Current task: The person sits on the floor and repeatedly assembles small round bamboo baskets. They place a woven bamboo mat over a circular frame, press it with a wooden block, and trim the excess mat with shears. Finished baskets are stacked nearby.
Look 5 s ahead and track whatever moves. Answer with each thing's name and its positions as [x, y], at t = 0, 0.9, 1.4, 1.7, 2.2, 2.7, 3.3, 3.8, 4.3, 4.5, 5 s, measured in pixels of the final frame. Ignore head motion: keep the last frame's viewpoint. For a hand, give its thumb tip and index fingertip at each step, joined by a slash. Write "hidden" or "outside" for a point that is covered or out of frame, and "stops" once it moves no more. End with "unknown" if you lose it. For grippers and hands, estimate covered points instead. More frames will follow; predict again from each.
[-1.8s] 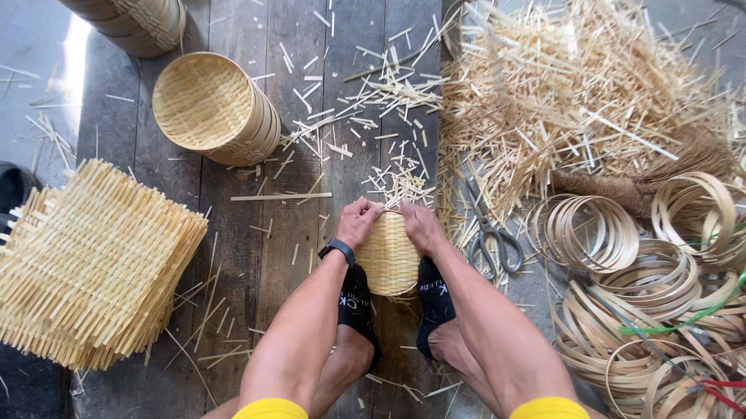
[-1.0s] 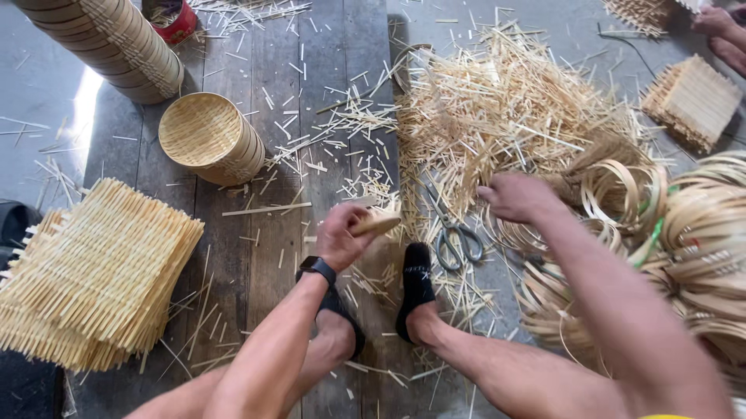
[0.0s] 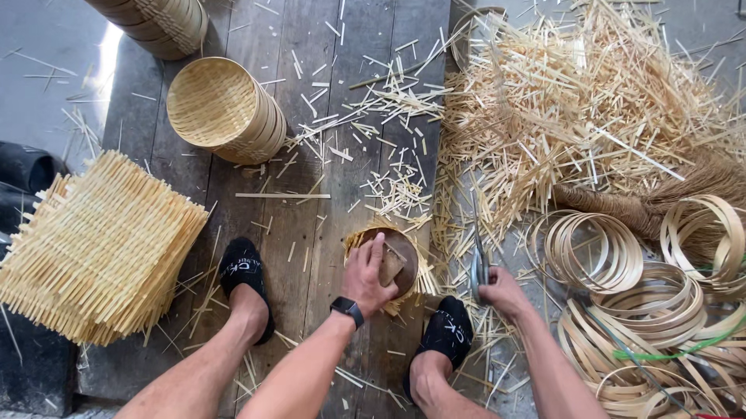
round wooden mold with block handle: [387, 263] [388, 263] [399, 270] [401, 270] [393, 268] [388, 270] [395, 268] [392, 275] stops
large metal shears: [479, 256] [472, 280] [468, 278] [451, 262] [455, 263] [457, 266] [457, 259] [449, 257] [445, 257] [450, 260] [454, 264]
left hand: [394, 286]/[376, 231] [381, 286]/[382, 244] [398, 294]/[400, 247] [386, 290]/[407, 247] [402, 294]/[414, 257] [393, 299]/[414, 256] [398, 299]/[403, 247] [385, 303]/[415, 267] [404, 298]/[385, 244] [398, 303]/[393, 246] [400, 311]/[409, 257]
right hand: [475, 291]/[479, 278] [447, 303]/[466, 309] [483, 284]/[489, 281] [465, 273]/[479, 269] [473, 266]/[481, 268] [475, 268]/[483, 268] [466, 276]/[483, 261] [462, 271]/[477, 255] [455, 270]/[473, 254] [471, 264]/[479, 262] [474, 271]/[484, 265]

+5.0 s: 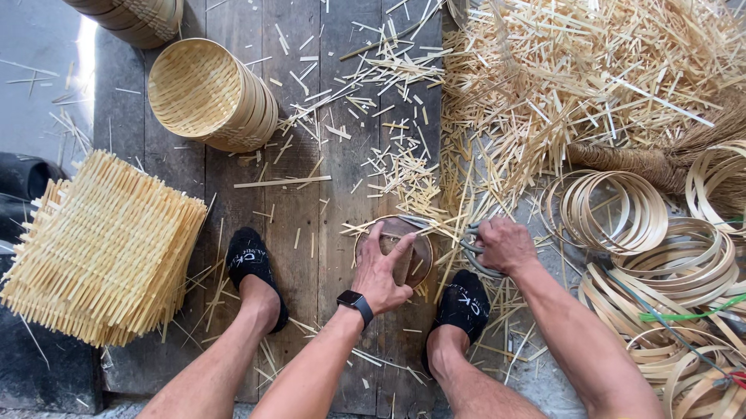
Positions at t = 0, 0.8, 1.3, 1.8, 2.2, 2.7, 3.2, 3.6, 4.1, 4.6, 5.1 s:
round woven bamboo basket: [393, 253] [390, 257] [403, 262] [406, 259] [402, 262] [401, 252] [409, 242] [386, 249] [357, 242] [285, 132] [168, 82]
round wooden mold with block handle: [394, 253] [391, 258] [404, 264] [405, 260] [403, 262] [400, 252] [427, 258] [426, 263] [442, 282] stops
large metal shears: [459, 237] [506, 217] [497, 223] stops
left hand: [405, 290]/[412, 235] [380, 238]/[367, 213] [401, 223]/[395, 220] [371, 237]/[367, 234] [371, 252]/[367, 248] [380, 269]/[385, 266] [407, 252]/[399, 236] [361, 221]/[373, 232] [375, 263]/[364, 244] [282, 193]/[291, 187] [187, 136]/[195, 129]
right hand: [480, 243]/[490, 237] [490, 225]/[532, 225] [429, 250]/[432, 248] [435, 264]/[438, 256] [434, 267]/[435, 260] [428, 271]/[426, 272] [415, 269]/[436, 244] [439, 274]/[439, 244] [462, 292]/[451, 263] [466, 286]/[453, 266] [466, 285]/[451, 266]

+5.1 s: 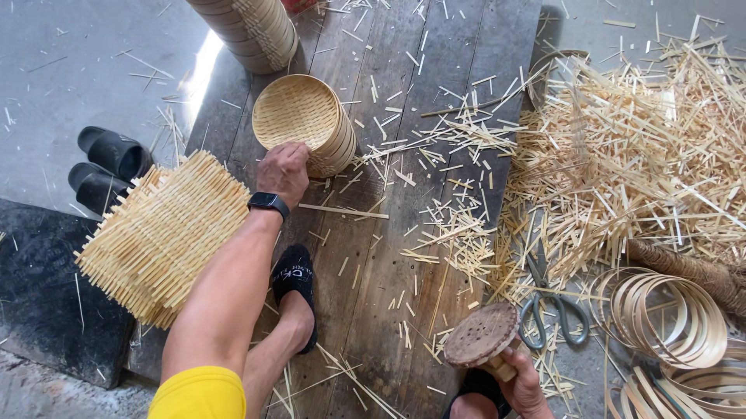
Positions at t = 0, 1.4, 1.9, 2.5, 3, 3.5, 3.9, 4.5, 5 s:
round woven bamboo basket: [296, 114] [319, 118] stops
round wooden mold with block handle: [483, 336] [440, 300] [440, 299] hidden hidden hidden hidden hidden hidden
square woven bamboo mat: [181, 230] [181, 230] [195, 213] [445, 296] [435, 298] [436, 288] [484, 307] stops
thin bamboo ring: hidden hidden hidden hidden hidden hidden [699, 327] [613, 407] outside
left hand: [301, 156]/[308, 152] [285, 228]/[264, 188] [182, 222]/[181, 205] [433, 357]/[456, 338] [399, 288]/[394, 274] [386, 271]/[363, 253] [372, 238]/[360, 225] [551, 321]/[559, 326] [506, 269]/[493, 336]
right hand: [510, 349]/[495, 327] [479, 325]/[469, 329] [485, 327]/[473, 327] [490, 316]/[486, 305] [471, 310]/[475, 299] [559, 297]/[573, 294] [693, 336]/[697, 335] [618, 358]/[630, 343] [523, 347]/[535, 349]

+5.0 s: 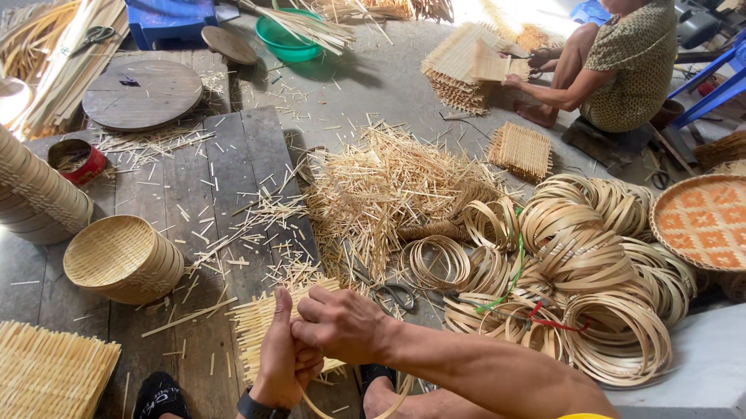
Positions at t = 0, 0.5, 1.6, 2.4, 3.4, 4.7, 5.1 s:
square woven bamboo mat: [277, 332] [277, 332] [277, 332] [277, 332] [277, 332] [308, 295] [316, 270]
thin bamboo ring: [356, 375] [296, 298] [288, 308] [304, 328] [307, 332] [316, 326] [324, 319]
left hand: [277, 293]/[289, 342] [226, 292]/[244, 293] [225, 291]/[232, 315] [268, 321]/[267, 339] [269, 337]/[266, 335] [285, 319]/[281, 313] [309, 296]/[311, 289]
right hand: [303, 332]/[310, 328] [347, 255]/[329, 263] [339, 277]/[332, 312] [337, 306]/[339, 303] [336, 313]/[337, 309] [320, 336]/[325, 290] [304, 363]/[296, 316]

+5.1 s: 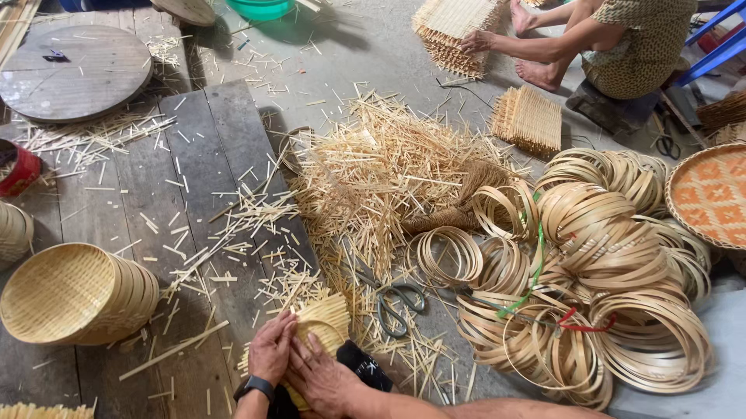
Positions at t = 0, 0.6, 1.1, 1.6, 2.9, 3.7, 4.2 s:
large metal shears: [389, 294] [389, 294] [389, 294] [389, 294] [379, 301] [386, 316] [371, 360]
square woven bamboo mat: [307, 345] [305, 355] [297, 357] [295, 360] [288, 370] [282, 364] [280, 371]
thin bamboo ring: [312, 355] [313, 363] [310, 366] [307, 368] [292, 365] [292, 372] [291, 375]
left hand: [291, 327]/[292, 316] [293, 332]/[294, 323] [289, 337]/[290, 327] [290, 338]/[291, 327] outside/[295, 403] [323, 395]/[306, 348] [320, 392]/[276, 360]
right hand: [295, 416]/[279, 363] [293, 413]/[280, 378] [290, 416]/[274, 382] [303, 402]/[286, 368] [402, 316]/[407, 313] [375, 343]/[382, 344] [358, 381]/[379, 378]

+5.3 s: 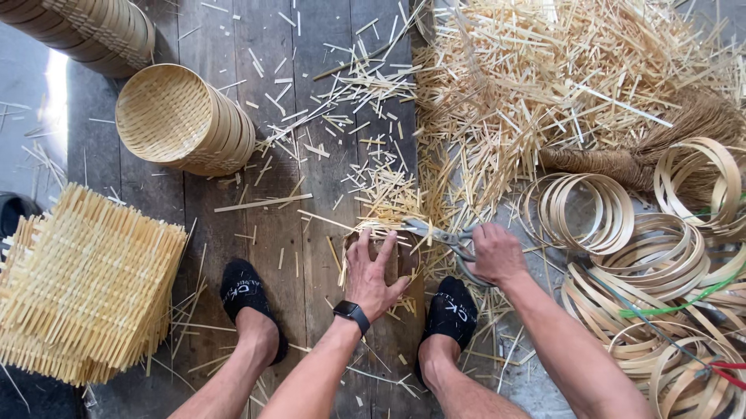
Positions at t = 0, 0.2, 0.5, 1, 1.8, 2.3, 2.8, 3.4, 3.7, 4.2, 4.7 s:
round wooden mold with block handle: [382, 256] [390, 259] [392, 253] [393, 261] [387, 257] [385, 261] [390, 266] [393, 267] [395, 277] stops
large metal shears: [450, 240] [443, 241] [448, 234] [437, 236] [451, 241] [450, 245] [453, 239] [497, 216] [490, 220] stops
square woven bamboo mat: [381, 249] [388, 254] [389, 250] [392, 256] [387, 256] [385, 261] [389, 265] [393, 265] [395, 271] stops
thin bamboo ring: [382, 256] [390, 259] [391, 252] [393, 259] [387, 257] [385, 261] [389, 265] [393, 265] [395, 271] stops
left hand: [405, 279]/[393, 228] [405, 292]/[412, 244] [394, 276]/[386, 229] [385, 285]/[411, 244] [386, 291]/[388, 234] [398, 283]/[373, 232] [384, 296]/[397, 248] [382, 232]/[363, 219] [392, 238]/[386, 234] [348, 233]/[344, 230] [361, 259]/[357, 255]
right hand: [465, 247]/[480, 237] [468, 245]/[471, 237] [471, 248]/[478, 235] [455, 244]/[467, 229] [470, 241]/[482, 242] [477, 251]/[484, 244] [462, 248]/[480, 235] [485, 234]/[519, 221] [427, 258]/[428, 250] [426, 265]/[430, 261] [427, 266]/[427, 264]

